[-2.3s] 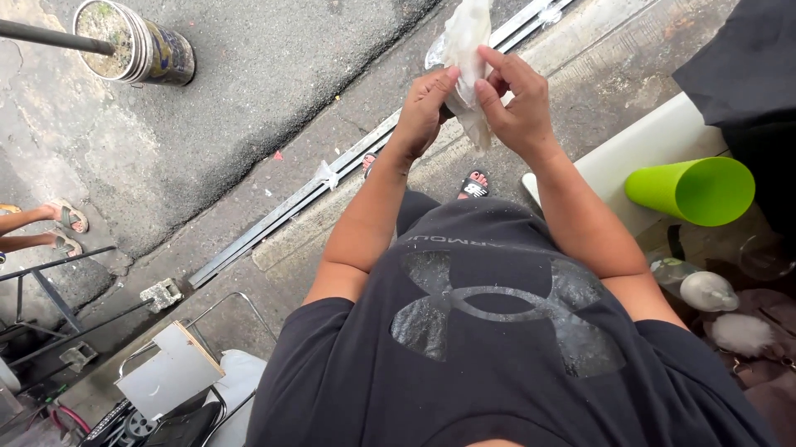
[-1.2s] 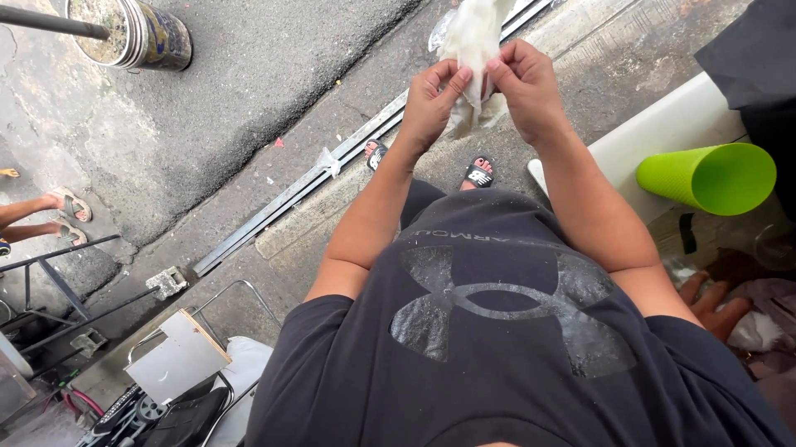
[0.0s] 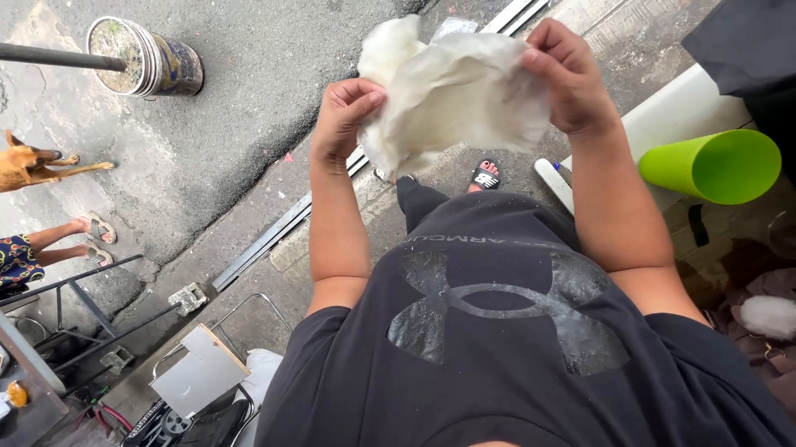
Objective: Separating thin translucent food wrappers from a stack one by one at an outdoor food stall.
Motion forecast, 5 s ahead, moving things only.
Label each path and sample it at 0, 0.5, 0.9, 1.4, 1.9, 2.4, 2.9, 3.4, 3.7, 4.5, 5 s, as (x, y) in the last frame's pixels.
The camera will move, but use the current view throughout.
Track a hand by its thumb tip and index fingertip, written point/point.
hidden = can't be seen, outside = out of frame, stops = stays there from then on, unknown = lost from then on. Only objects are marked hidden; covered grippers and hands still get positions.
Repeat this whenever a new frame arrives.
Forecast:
stack of thin translucent white food wrappers: (445, 94) (440, 84) (468, 54) (475, 71) (459, 98) (458, 99) (480, 65) (471, 56) (456, 44) (459, 59) (458, 70)
left hand: (382, 99)/(384, 97) (440, 79)/(451, 68) (488, 83)/(493, 77) (445, 73)/(450, 96) (426, 82)/(436, 105) (427, 85)/(440, 103) (483, 94)/(481, 111) (466, 80)/(461, 95) (475, 69)/(468, 78) (471, 75)/(466, 77) (460, 77)/(463, 88)
right hand: (523, 54)/(534, 57) (533, 37)/(541, 45) (493, 67)/(501, 62) (463, 80)/(469, 65) (442, 213)/(437, 179) (436, 243)/(461, 241) (477, 87)/(502, 93) (500, 70)/(493, 93) (480, 90)/(483, 108) (488, 71)/(484, 87) (479, 74)/(489, 98)

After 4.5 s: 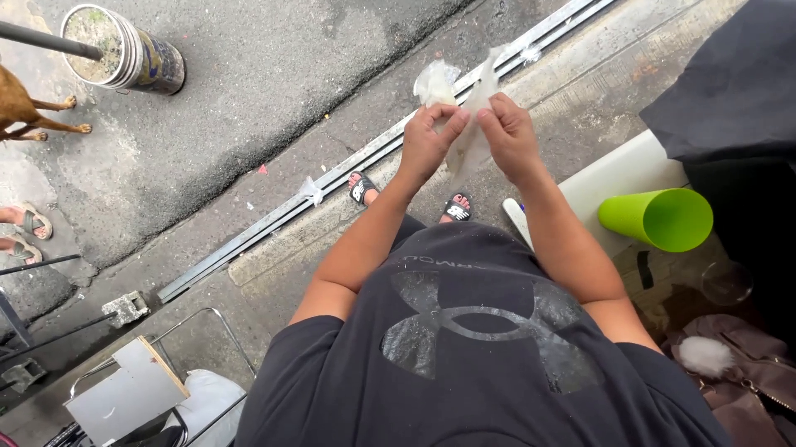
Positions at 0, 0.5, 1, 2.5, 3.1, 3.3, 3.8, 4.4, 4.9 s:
stack of thin translucent white food wrappers: (458, 97) (455, 106) (447, 119) (468, 121) (462, 115) (458, 115) (466, 118) (473, 134) (467, 138)
left hand: (468, 111)/(462, 113) (458, 112)/(458, 122) (453, 104)/(453, 109) (459, 100)/(464, 109) (467, 100)/(466, 114) (463, 102)/(458, 121) (469, 100)/(460, 112) (463, 114)/(461, 128) (453, 120)/(458, 127)
right hand: (482, 110)/(477, 124) (474, 112)/(480, 135) (465, 121)/(482, 141) (493, 104)/(490, 124) (477, 107)/(493, 101) (476, 101)/(483, 114) (479, 105)/(489, 118) (470, 110)/(497, 127) (484, 113)/(496, 132)

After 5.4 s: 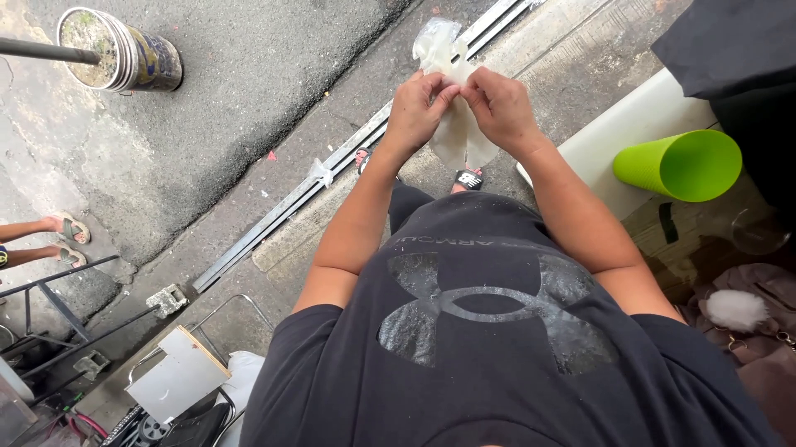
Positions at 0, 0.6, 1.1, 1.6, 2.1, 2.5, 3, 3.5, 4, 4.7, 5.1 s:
stack of thin translucent white food wrappers: (455, 99) (460, 109) (455, 110) (456, 113) (449, 111) (451, 114) (453, 101) (445, 99) (437, 92) (423, 101) (418, 99)
left hand: (456, 87)/(441, 104) (469, 97)/(445, 111) (452, 98)/(449, 105) (460, 101)/(446, 114) (447, 96)/(443, 106) (463, 100)/(448, 107) (446, 89)/(445, 104) (456, 95)/(452, 98) (445, 89)/(447, 95) (435, 88)/(428, 88) (425, 90)/(419, 94)
right hand: (464, 86)/(475, 95) (468, 89)/(469, 102) (471, 87)/(479, 102) (465, 95)/(470, 110) (466, 88)/(489, 104) (461, 99)/(483, 113) (484, 74)/(486, 92) (464, 99)/(467, 96) (470, 76)/(483, 92) (452, 63)/(461, 80) (439, 79)/(447, 83)

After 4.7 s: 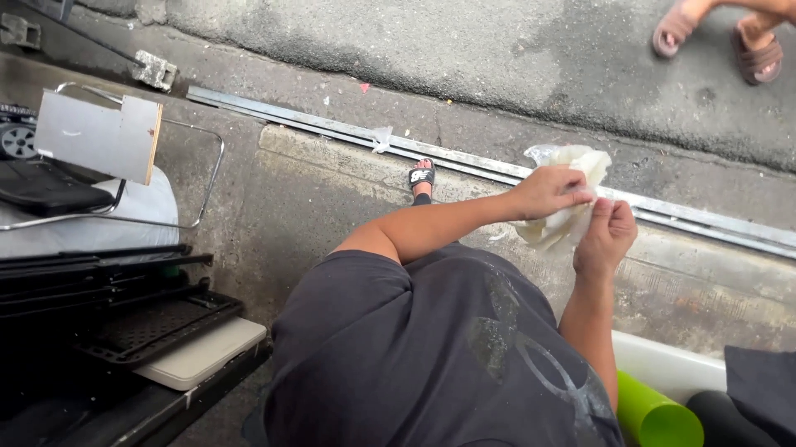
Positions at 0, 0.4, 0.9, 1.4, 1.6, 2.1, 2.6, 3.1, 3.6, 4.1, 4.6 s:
stack of thin translucent white food wrappers: (567, 196) (573, 192) (589, 222) (621, 233) (627, 231) (594, 244) (541, 236) (563, 212) (562, 208) (551, 195) (530, 192)
left hand: (592, 200)/(581, 194) (586, 194)/(575, 190) (599, 219)/(579, 211) (590, 222)/(591, 219) (593, 215)/(604, 219) (550, 216)/(573, 221) (552, 209)/(540, 239) (561, 204)/(534, 205) (562, 193)/(527, 193) (554, 196)/(535, 194) (534, 168)/(509, 161)
right hand: (613, 199)/(602, 213) (603, 199)/(600, 206) (603, 209)/(597, 232) (688, 248)/(670, 237) (700, 275)/(686, 265) (667, 321)/(665, 298) unknown

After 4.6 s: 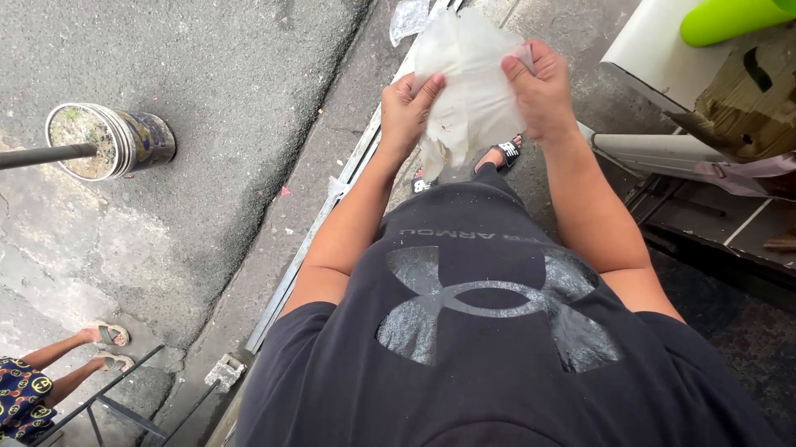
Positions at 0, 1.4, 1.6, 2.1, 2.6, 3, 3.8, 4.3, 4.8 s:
stack of thin translucent white food wrappers: (466, 87) (440, 76) (459, 79) (477, 71) (482, 111) (479, 111) (465, 117) (452, 104) (495, 115)
left hand: (443, 76)/(426, 99) (343, 72)/(407, 76) (383, 50)/(419, 82) (476, 78)/(454, 93) (459, 87)/(437, 104) (450, 102)/(429, 120) (436, 105)/(429, 117) (429, 112)/(446, 100) (494, 109)/(459, 117)
right hand: (504, 55)/(522, 74) (527, 63)/(484, 45) (518, 65)/(486, 58) (520, 82)/(523, 40) (498, 62)/(516, 77) (509, 77)/(532, 93) (498, 72)/(514, 90) (491, 119)/(503, 130) (517, 94)/(522, 90)

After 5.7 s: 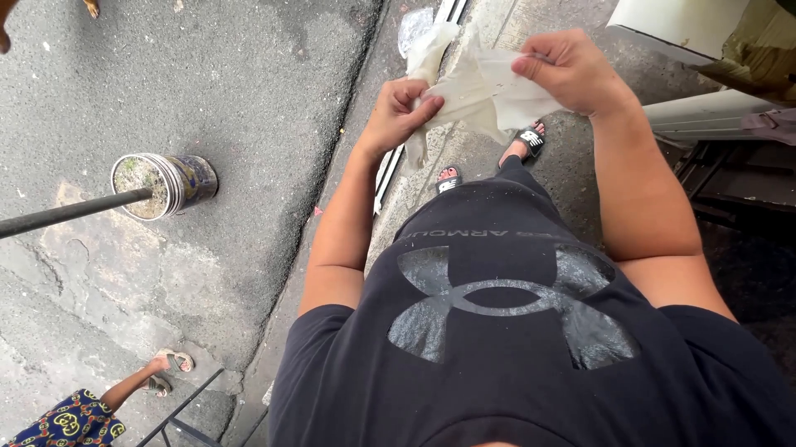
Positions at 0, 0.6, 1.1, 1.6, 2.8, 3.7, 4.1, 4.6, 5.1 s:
stack of thin translucent white food wrappers: (455, 89) (466, 93) (465, 108) (455, 87) (453, 80) (433, 76) (411, 77) (486, 105) (472, 93)
left hand: (441, 99)/(417, 117) (441, 118)/(445, 110) (464, 92)/(431, 112) (448, 75)/(437, 100) (434, 73)/(432, 91) (423, 124)/(418, 106) (397, 76)/(408, 64) (462, 86)/(471, 91) (478, 119)/(464, 104)
right hand: (513, 62)/(535, 80) (495, 90)/(510, 103) (469, 90)/(485, 95) (469, 71)/(478, 74) (500, 42)/(517, 53) (524, 103)/(511, 93) (531, 128)/(535, 133) (511, 109)/(508, 112) (471, 103)/(484, 110)

